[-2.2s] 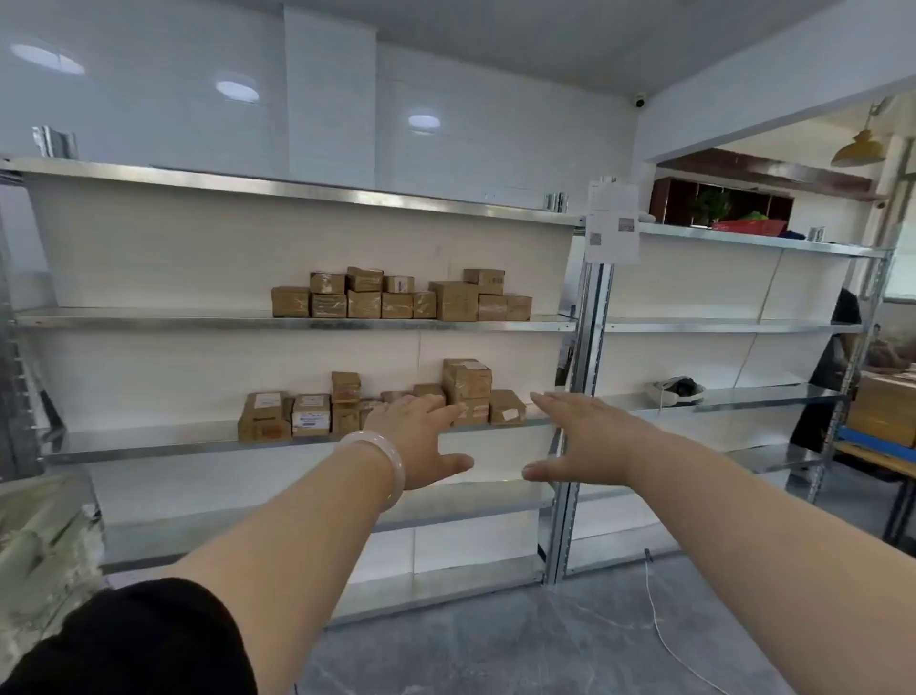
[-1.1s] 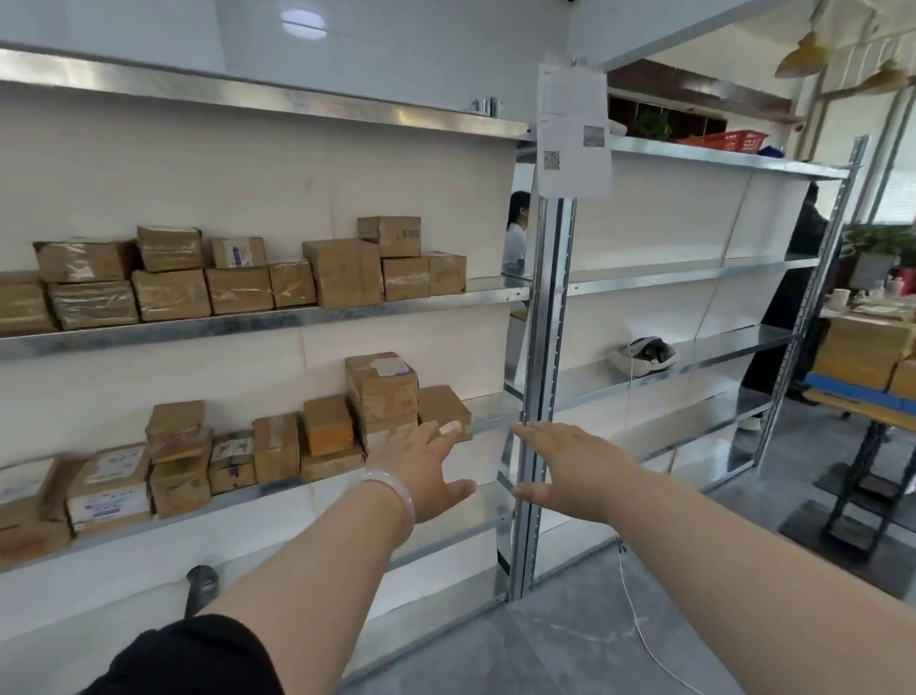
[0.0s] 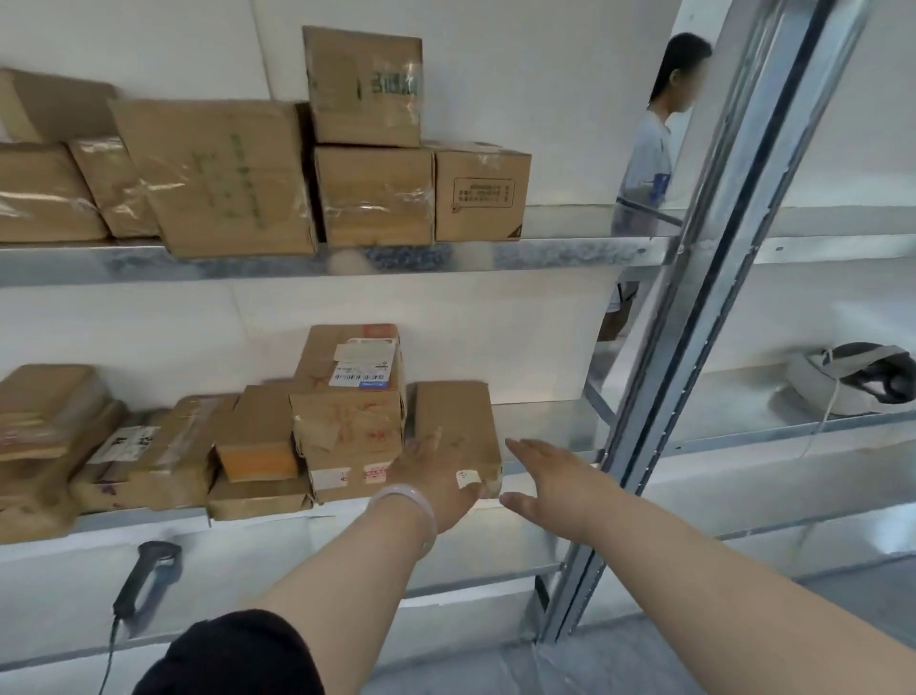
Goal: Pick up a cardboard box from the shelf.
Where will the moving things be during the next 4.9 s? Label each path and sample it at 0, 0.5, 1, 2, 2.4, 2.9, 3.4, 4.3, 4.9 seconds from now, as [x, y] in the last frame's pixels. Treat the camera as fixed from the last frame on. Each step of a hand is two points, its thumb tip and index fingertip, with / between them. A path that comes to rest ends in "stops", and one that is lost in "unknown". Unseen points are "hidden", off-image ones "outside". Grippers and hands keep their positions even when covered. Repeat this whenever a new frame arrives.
flat cardboard box with white label and small sticker: [458, 431] [458, 431] [467, 424] [539, 415] [542, 424] [531, 444] [524, 495] [249, 688] outside
left hand: [481, 480]/[466, 432] [473, 443]/[453, 411] [489, 436]/[451, 407] [578, 423]/[527, 415] [548, 443]/[539, 401] [558, 458]/[478, 431] [518, 512]/[469, 466] outside/[169, 690] outside
right hand: [498, 488]/[504, 431] [482, 432]/[489, 411] [499, 433]/[505, 422] [561, 422]/[570, 386] [571, 425]/[555, 402] [548, 455]/[541, 423] [540, 513]/[539, 461] outside/[269, 624] outside

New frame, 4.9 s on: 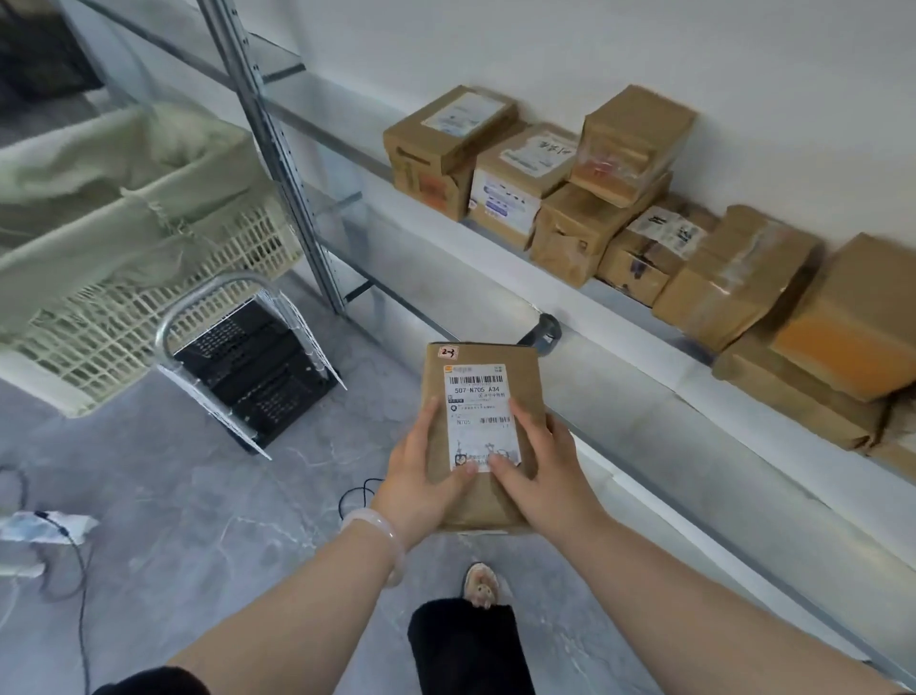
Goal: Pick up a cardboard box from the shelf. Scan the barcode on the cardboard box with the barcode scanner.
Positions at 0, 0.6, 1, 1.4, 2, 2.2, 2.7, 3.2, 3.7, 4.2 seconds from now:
flat cardboard box with white label and small sticker: [482, 433] [463, 370] [468, 354] [472, 353] [416, 345] [391, 337] [331, 275] [229, 207] [216, 206] [169, 222]
black corded barcode scanner: [541, 335] [541, 335] [541, 335] [533, 330] [465, 299] [441, 280] [360, 168] outside outside [87, 45]
left hand: [481, 459]/[443, 390] [444, 354]/[424, 312] [447, 344]/[430, 311] [448, 342]/[431, 311] [395, 327]/[374, 295] [367, 317]/[343, 279] [300, 266]/[244, 215] [174, 202]/[68, 133] [158, 199]/[41, 129] [93, 204]/outside
right hand: [491, 453]/[511, 395] [454, 347]/[469, 315] [481, 327]/[494, 311] [526, 325]/[558, 310] [458, 305]/[467, 278] [435, 290]/[438, 256] [346, 189]/[346, 136] [121, 21]/outside outside [99, 86]/outside

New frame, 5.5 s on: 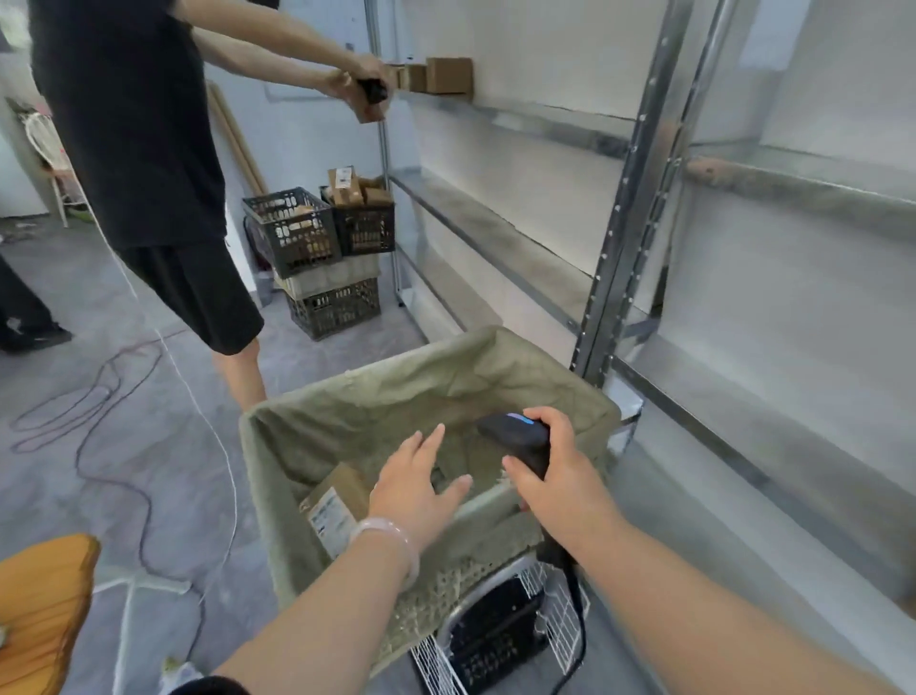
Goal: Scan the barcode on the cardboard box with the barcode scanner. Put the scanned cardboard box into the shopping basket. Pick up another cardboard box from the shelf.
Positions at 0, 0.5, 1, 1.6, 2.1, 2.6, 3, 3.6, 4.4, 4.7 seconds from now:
black corded barcode scanner: [524, 447] outside hidden hidden hidden hidden hidden hidden hidden hidden
left hand: [464, 471]/[436, 420] outside unknown
right hand: [505, 458]/[520, 416] outside unknown

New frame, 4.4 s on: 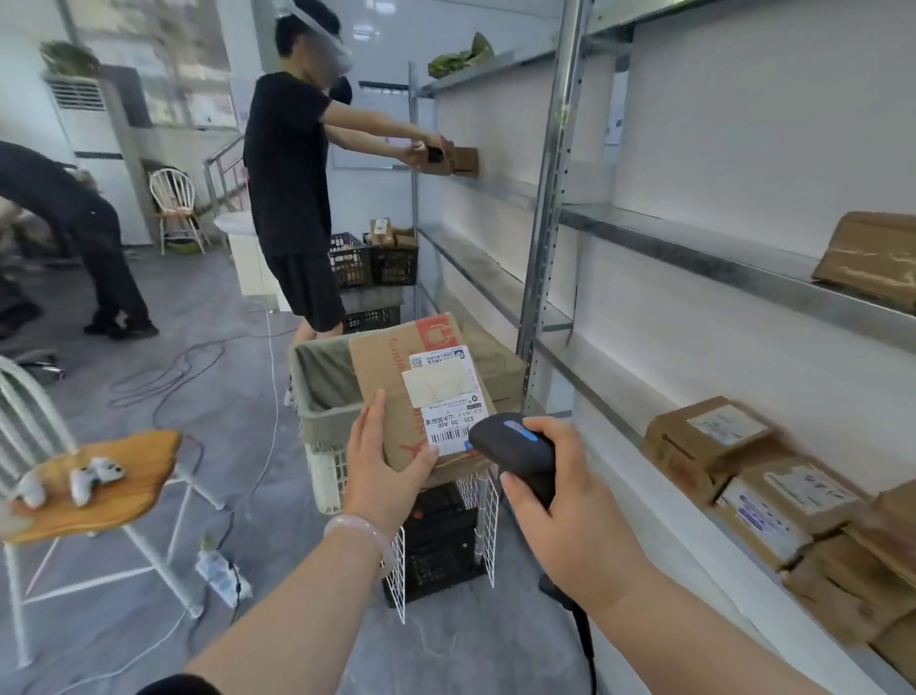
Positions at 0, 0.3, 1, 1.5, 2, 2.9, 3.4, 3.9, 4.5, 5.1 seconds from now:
black corded barcode scanner: [521, 459] [531, 441] [551, 404] [432, 340] [389, 329] [437, 310] [576, 358] outside hidden hidden
cardboard box with red print and blue-white label: [421, 401] [428, 388] [428, 377] [381, 366] [359, 368] [347, 397] stops
left hand: [430, 446]/[380, 386] [444, 433]/[391, 379] [444, 412]/[399, 365] [374, 374]/[343, 341] [347, 351]/[319, 337] [421, 332]/[416, 305] [563, 372]/[576, 330] [892, 604]/outside outside outside
right hand: [506, 477]/[522, 432] [516, 461]/[531, 419] [538, 422]/[551, 380] [424, 350]/[434, 323] [384, 332]/[393, 314] [430, 322]/[436, 296] [563, 369]/[581, 336] [913, 617]/outside unknown

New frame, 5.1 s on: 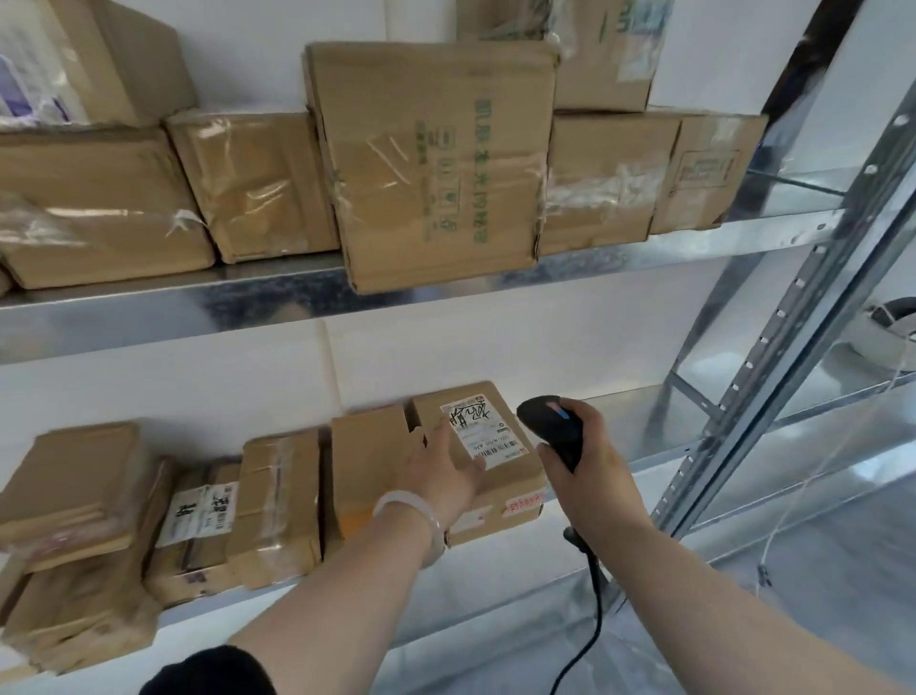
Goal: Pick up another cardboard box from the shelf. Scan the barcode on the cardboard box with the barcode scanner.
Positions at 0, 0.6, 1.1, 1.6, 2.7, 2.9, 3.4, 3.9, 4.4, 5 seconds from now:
black corded barcode scanner: [555, 431] [537, 412] [544, 416] [602, 393] outside outside hidden hidden hidden hidden
cardboard box with black handwriting on label: [482, 456] [482, 456] [489, 454] [520, 421] outside outside hidden hidden hidden hidden
left hand: [481, 453]/[447, 409] [489, 456]/[458, 421] [495, 457]/[426, 431] [541, 449]/[488, 395] unknown
right hand: [546, 446]/[556, 405] [525, 421]/[533, 388] [537, 428]/[540, 391] [591, 406]/[604, 364] outside unknown

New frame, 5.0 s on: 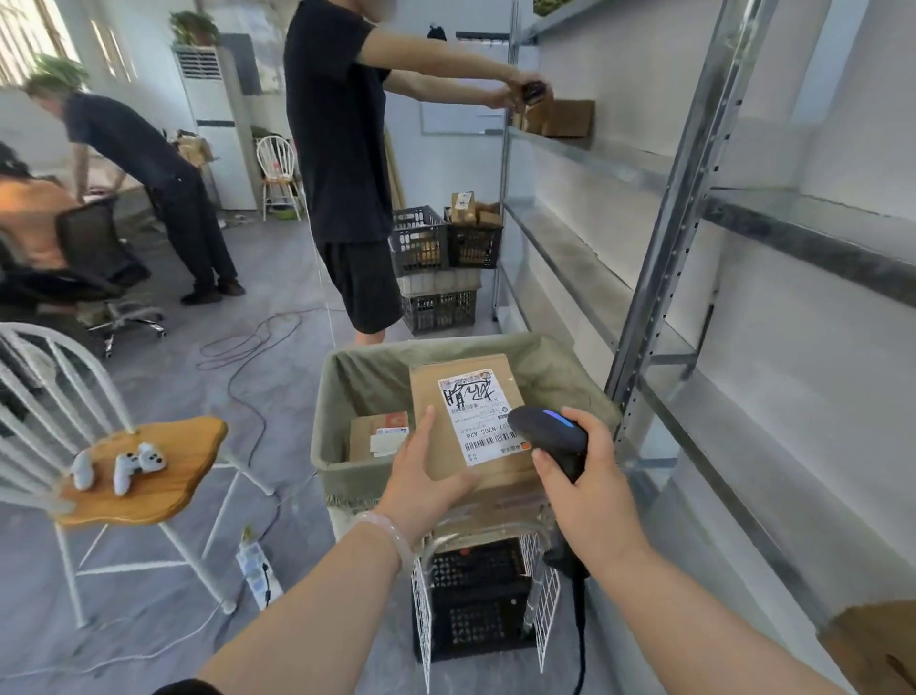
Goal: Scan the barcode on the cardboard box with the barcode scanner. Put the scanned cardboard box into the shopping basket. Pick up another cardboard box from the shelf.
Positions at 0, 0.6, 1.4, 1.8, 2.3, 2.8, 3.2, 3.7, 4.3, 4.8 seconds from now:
black corded barcode scanner: [554, 441] [467, 345] [543, 345] [786, 462] hidden hidden hidden hidden hidden hidden
cardboard box with black handwriting on label: [474, 428] [444, 404] [452, 423] [452, 423] hidden hidden hidden hidden hidden hidden
left hand: [478, 472]/[433, 405] [427, 375]/[401, 350] [524, 373]/[525, 334] [733, 466]/[755, 392] unknown
right hand: [536, 451]/[560, 411] [458, 352]/[474, 326] [530, 357]/[547, 329] [757, 473]/[805, 434] unknown

